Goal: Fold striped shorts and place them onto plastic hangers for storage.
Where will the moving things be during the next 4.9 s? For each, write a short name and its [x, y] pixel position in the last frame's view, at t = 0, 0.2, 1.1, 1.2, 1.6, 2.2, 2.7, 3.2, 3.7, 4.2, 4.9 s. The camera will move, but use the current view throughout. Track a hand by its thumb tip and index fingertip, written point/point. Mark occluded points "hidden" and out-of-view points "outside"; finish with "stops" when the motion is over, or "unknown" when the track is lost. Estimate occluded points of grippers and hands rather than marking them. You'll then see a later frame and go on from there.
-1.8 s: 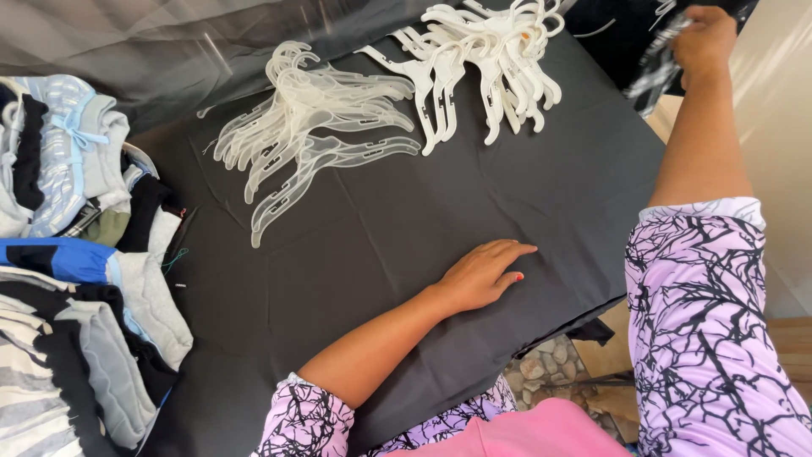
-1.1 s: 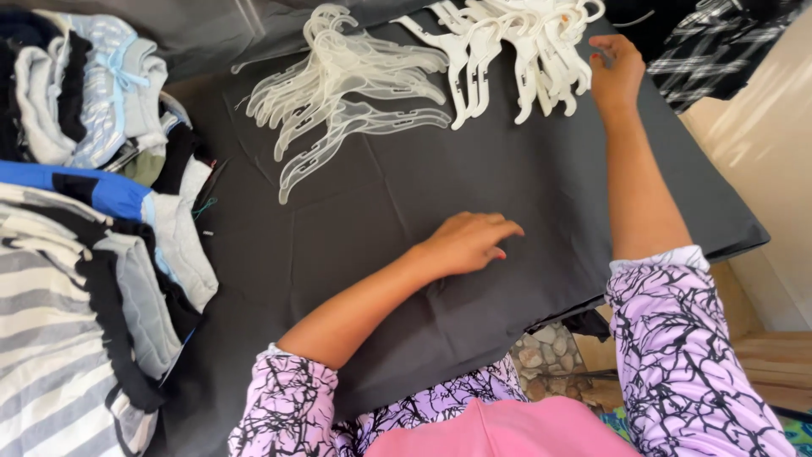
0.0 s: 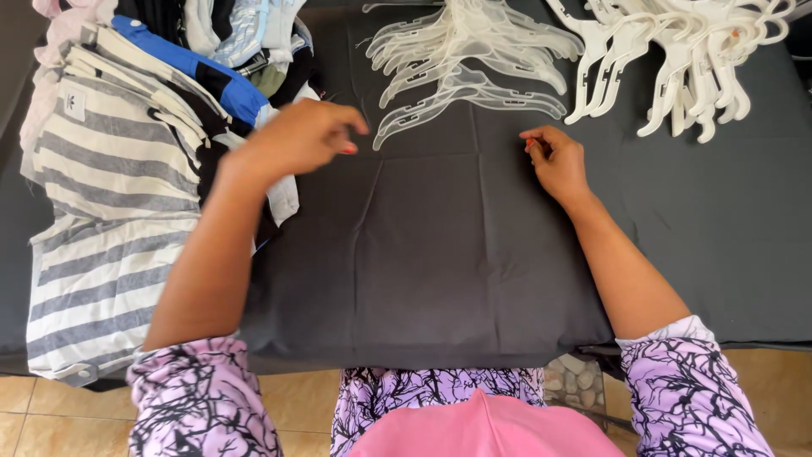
grey and white striped shorts: [117, 216] [117, 216] [106, 211] [105, 209] [295, 193] [470, 148] [480, 198] [482, 190] stops
left hand: [348, 151]/[358, 144] [213, 135]/[237, 127] [209, 155]/[211, 145] [203, 151]/[206, 142] [318, 36]/[309, 41] [359, 44]/[341, 40] [453, 186]/[466, 119] [424, 206]/[429, 168] [463, 260]/[471, 215] [452, 183]/[444, 151] [448, 180]/[452, 145]
right hand: [534, 144]/[523, 137] [533, 143]/[520, 137] [535, 142]/[522, 135] [535, 142]/[522, 136] [449, 228]/[447, 140] [621, 150]/[696, 104] [545, 178]/[566, 124] [524, 206]/[523, 169] [478, 245]/[483, 198] [535, 172]/[544, 149] [518, 190]/[513, 157]

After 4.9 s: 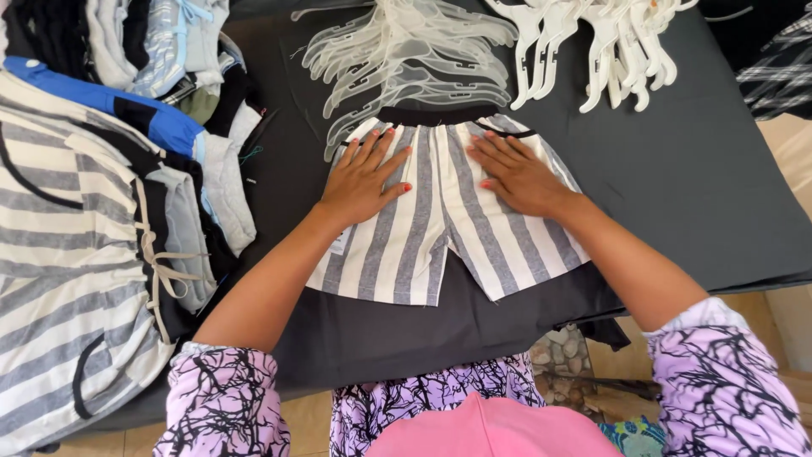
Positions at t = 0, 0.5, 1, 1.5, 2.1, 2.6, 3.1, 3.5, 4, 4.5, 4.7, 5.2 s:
grey and white striped shorts: [441, 203] [441, 203] [441, 203] [485, 200] [439, 215] [471, 210] [471, 210] [471, 210] [471, 210] [471, 210] [461, 217] [566, 155]
left hand: [408, 187]/[407, 150] [445, 271]/[446, 222] [440, 269]/[442, 223] [475, 227]/[481, 194] [400, 204]/[391, 165] [446, 217]/[440, 162] [451, 274]/[441, 219] [434, 247]/[427, 213] [461, 224]/[445, 168] [453, 201]/[432, 161] [457, 145]/[489, 121] [439, 87]/[471, 60]
right hand: [479, 185]/[469, 153] [456, 238]/[458, 189] [543, 195]/[571, 177] [567, 122]/[558, 106] [439, 197]/[450, 158] [442, 185]/[443, 149] [440, 239]/[437, 196] [492, 209]/[506, 166] [459, 189]/[463, 148] [495, 222]/[524, 177] [491, 220]/[495, 197] [524, 236]/[499, 175]

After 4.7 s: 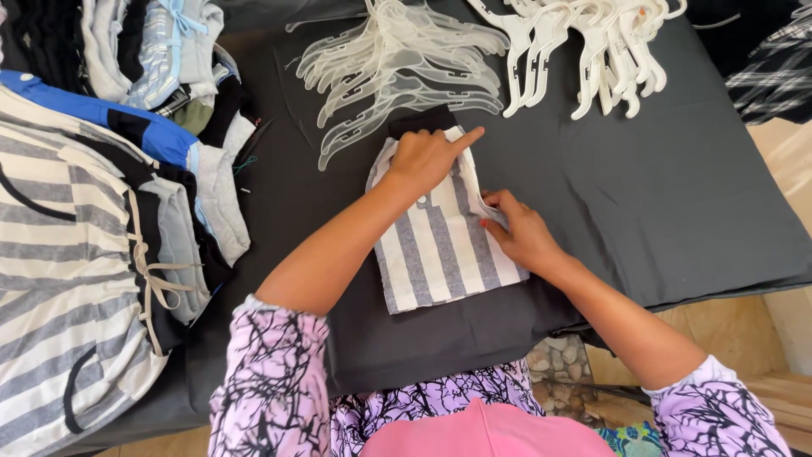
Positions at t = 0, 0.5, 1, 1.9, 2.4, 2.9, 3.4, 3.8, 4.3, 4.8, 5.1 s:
grey and white striped shorts: [441, 222] [521, 159] [468, 208] [467, 199] [467, 199] [469, 202] [445, 205] [437, 209] stops
left hand: [446, 152]/[477, 129] [424, 96]/[454, 70] [460, 195]/[454, 138] [463, 268]/[455, 217] [423, 239]/[413, 213] [432, 209]/[436, 187] [386, 202]/[373, 156] [326, 201]/[310, 167] [417, 207]/[414, 169] [435, 282]/[434, 234] [403, 262]/[396, 220]
right hand: [480, 225]/[483, 203] [506, 240]/[481, 181] [450, 157]/[462, 116] [452, 256]/[451, 208] [509, 221]/[519, 186] [454, 218]/[438, 206] [467, 216]/[467, 179] [494, 183]/[489, 158] [462, 194]/[455, 159] [455, 256]/[453, 211] [510, 212]/[512, 177]

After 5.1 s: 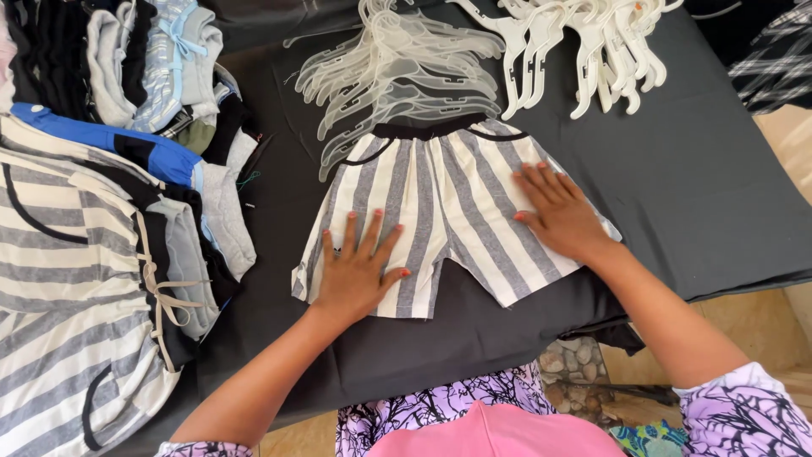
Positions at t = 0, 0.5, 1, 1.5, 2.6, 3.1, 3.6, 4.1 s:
grey and white striped shorts: [441, 213] [441, 213] [441, 213] [441, 213] [440, 230] stops
clear plastic hanger: [393, 99] [393, 99] [397, 98] [400, 80] outside [545, 3] [490, 64] [472, 87]
left hand: [409, 270]/[401, 228] [379, 160]/[378, 135] [397, 150]/[400, 129] [398, 147]/[393, 133] [395, 177]/[422, 173] [412, 202]/[415, 208] [406, 186]/[410, 187] [396, 165]/[393, 167]
right hand: [515, 216]/[516, 180] [485, 164]/[483, 142] [445, 95]/[449, 73] [441, 98]/[447, 85] outside [559, 18]/[543, 36] [502, 65]/[487, 70] [487, 93]/[502, 109]

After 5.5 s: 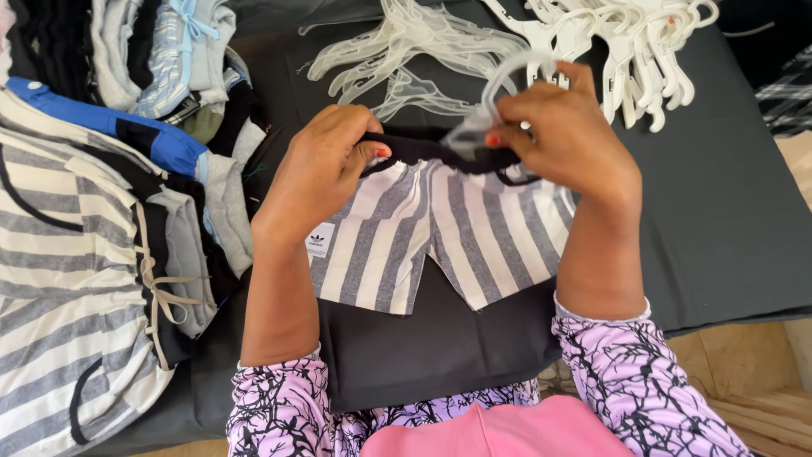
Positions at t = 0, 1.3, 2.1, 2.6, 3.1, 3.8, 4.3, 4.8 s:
grey and white striped shorts: [431, 218] [425, 197] [448, 188] [426, 172] [431, 166] [473, 135] [456, 154] [426, 138]
clear plastic hanger: [477, 129] [412, 99] [472, 74] [432, 55] [470, 74] [545, 21] [485, 52] [402, 13]
left hand: [380, 144]/[372, 145] [351, 163]/[365, 118] [370, 159]/[356, 79] [363, 118]/[298, 141] [381, 126]/[365, 120] [296, 142]/[343, 75] [363, 125]/[356, 117] [287, 96]/[287, 119]
right hand: [495, 134]/[505, 135] [528, 127]/[529, 124] [552, 113]/[599, 120] [561, 156]/[548, 85] [509, 117]/[533, 58] [585, 87]/[636, 81] [553, 108]/[591, 77] [567, 128]/[598, 33]

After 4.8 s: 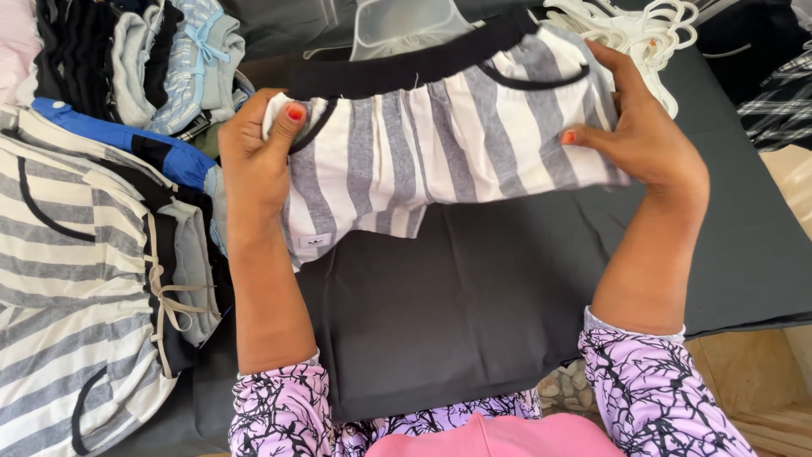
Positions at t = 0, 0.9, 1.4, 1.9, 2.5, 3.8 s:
grey and white striped shorts: [429, 142] [453, 166] [458, 169] [473, 106] [487, 201] [503, 133]
clear plastic hanger: [406, 25] [484, 70] [495, 64] [541, 26] [498, 109] [664, 32]
left hand: [298, 101]/[298, 124] [386, 134]/[381, 118] [385, 136]/[369, 149] [464, 174]/[453, 135] [368, 134]/[348, 62] [320, 115]/[303, 132]
right hand: [563, 132]/[591, 43] [541, 114]/[550, 75] [564, 94]/[586, 64] [474, 197]/[505, 82] [574, 183]/[544, 129] [706, 84]/[667, 88]

